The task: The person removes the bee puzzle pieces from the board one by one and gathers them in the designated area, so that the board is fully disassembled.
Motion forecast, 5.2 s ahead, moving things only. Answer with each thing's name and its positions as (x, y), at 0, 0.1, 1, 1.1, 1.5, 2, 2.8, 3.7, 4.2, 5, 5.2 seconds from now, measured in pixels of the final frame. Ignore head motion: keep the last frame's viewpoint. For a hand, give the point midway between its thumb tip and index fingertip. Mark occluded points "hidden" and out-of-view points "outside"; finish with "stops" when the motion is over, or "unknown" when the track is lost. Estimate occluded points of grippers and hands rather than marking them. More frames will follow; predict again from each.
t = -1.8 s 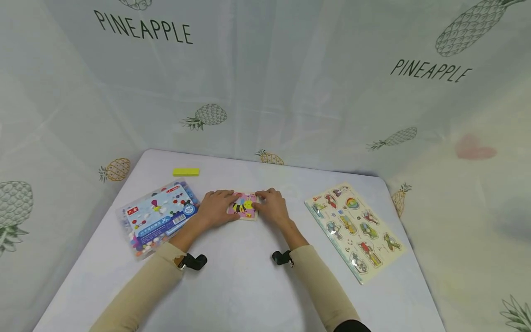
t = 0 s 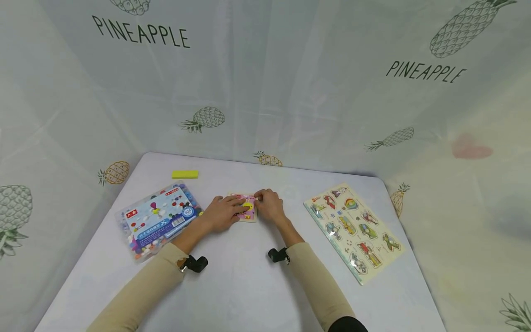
pink corner puzzle piece: (251, 198) (251, 198) (251, 198) (251, 199) (251, 199) (252, 199) (251, 197) (279, 197) (294, 200) stops
right hand: (255, 201) (255, 201) (256, 200) (255, 200) (254, 201) (253, 201) (254, 199) (282, 196) (298, 200) stops

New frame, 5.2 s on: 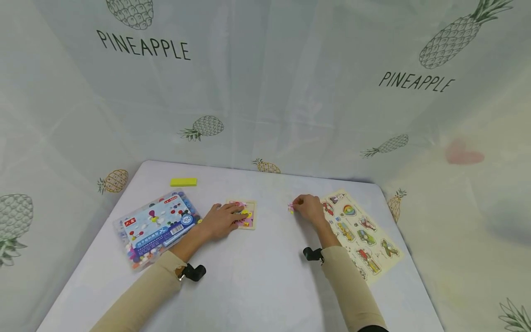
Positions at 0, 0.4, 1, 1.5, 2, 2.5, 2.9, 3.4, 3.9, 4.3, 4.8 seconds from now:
pink edge puzzle piece: (242, 205) (242, 205) (242, 205) (242, 205) (243, 207) (242, 207) (243, 205) (265, 203) (281, 208) stops
right hand: (295, 206) (289, 204) (254, 208) (247, 208) (246, 208) (247, 208) (249, 206) (271, 205) (287, 209) stops

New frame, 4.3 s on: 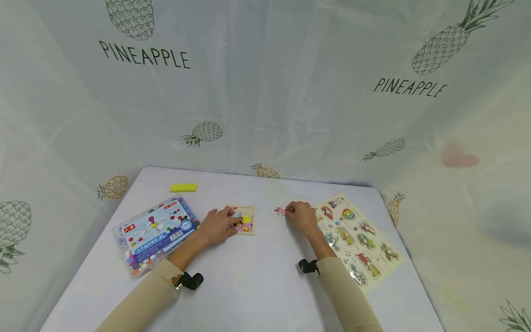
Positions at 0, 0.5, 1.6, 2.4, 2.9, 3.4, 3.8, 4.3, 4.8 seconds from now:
right hand: (287, 214) (287, 214) (287, 214) (277, 206) (250, 213) (237, 215) stops

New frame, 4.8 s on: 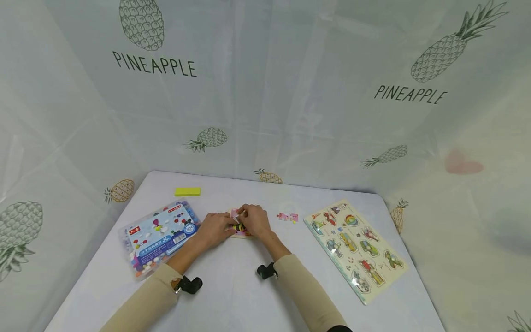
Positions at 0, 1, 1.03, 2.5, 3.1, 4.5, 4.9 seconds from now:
pink corner puzzle piece: (235, 213) (253, 213) (254, 213) (272, 216) (272, 216) hidden (277, 214)
right hand: (237, 217) (256, 217) (257, 217) (277, 217) (277, 217) (254, 226) (254, 227)

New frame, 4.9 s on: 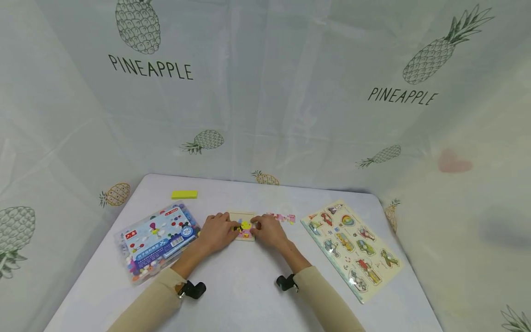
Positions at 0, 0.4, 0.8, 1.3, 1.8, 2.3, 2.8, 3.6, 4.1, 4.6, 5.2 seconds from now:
yellow bee-face puzzle piece: (246, 226) (247, 225) (247, 225) (247, 226) (246, 225) (246, 225) (246, 226) (255, 222) (284, 225) (289, 227) (290, 227)
right hand: (251, 229) (251, 229) (251, 228) (251, 227) (251, 226) (251, 225) (251, 226) (260, 222) (289, 225) (295, 229) (295, 229)

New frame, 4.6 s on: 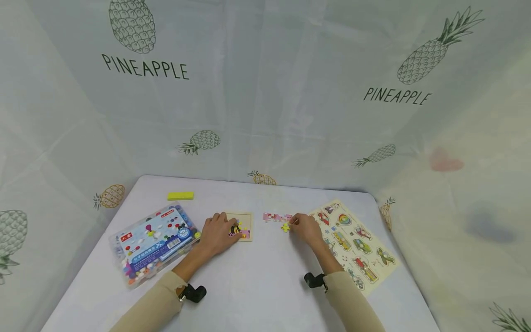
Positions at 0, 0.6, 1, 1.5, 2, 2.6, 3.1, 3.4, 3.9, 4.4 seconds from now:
right hand: (292, 229) (292, 229) (292, 228) (292, 229) (291, 229) (252, 228) (240, 227) (240, 227) (240, 224) (243, 223)

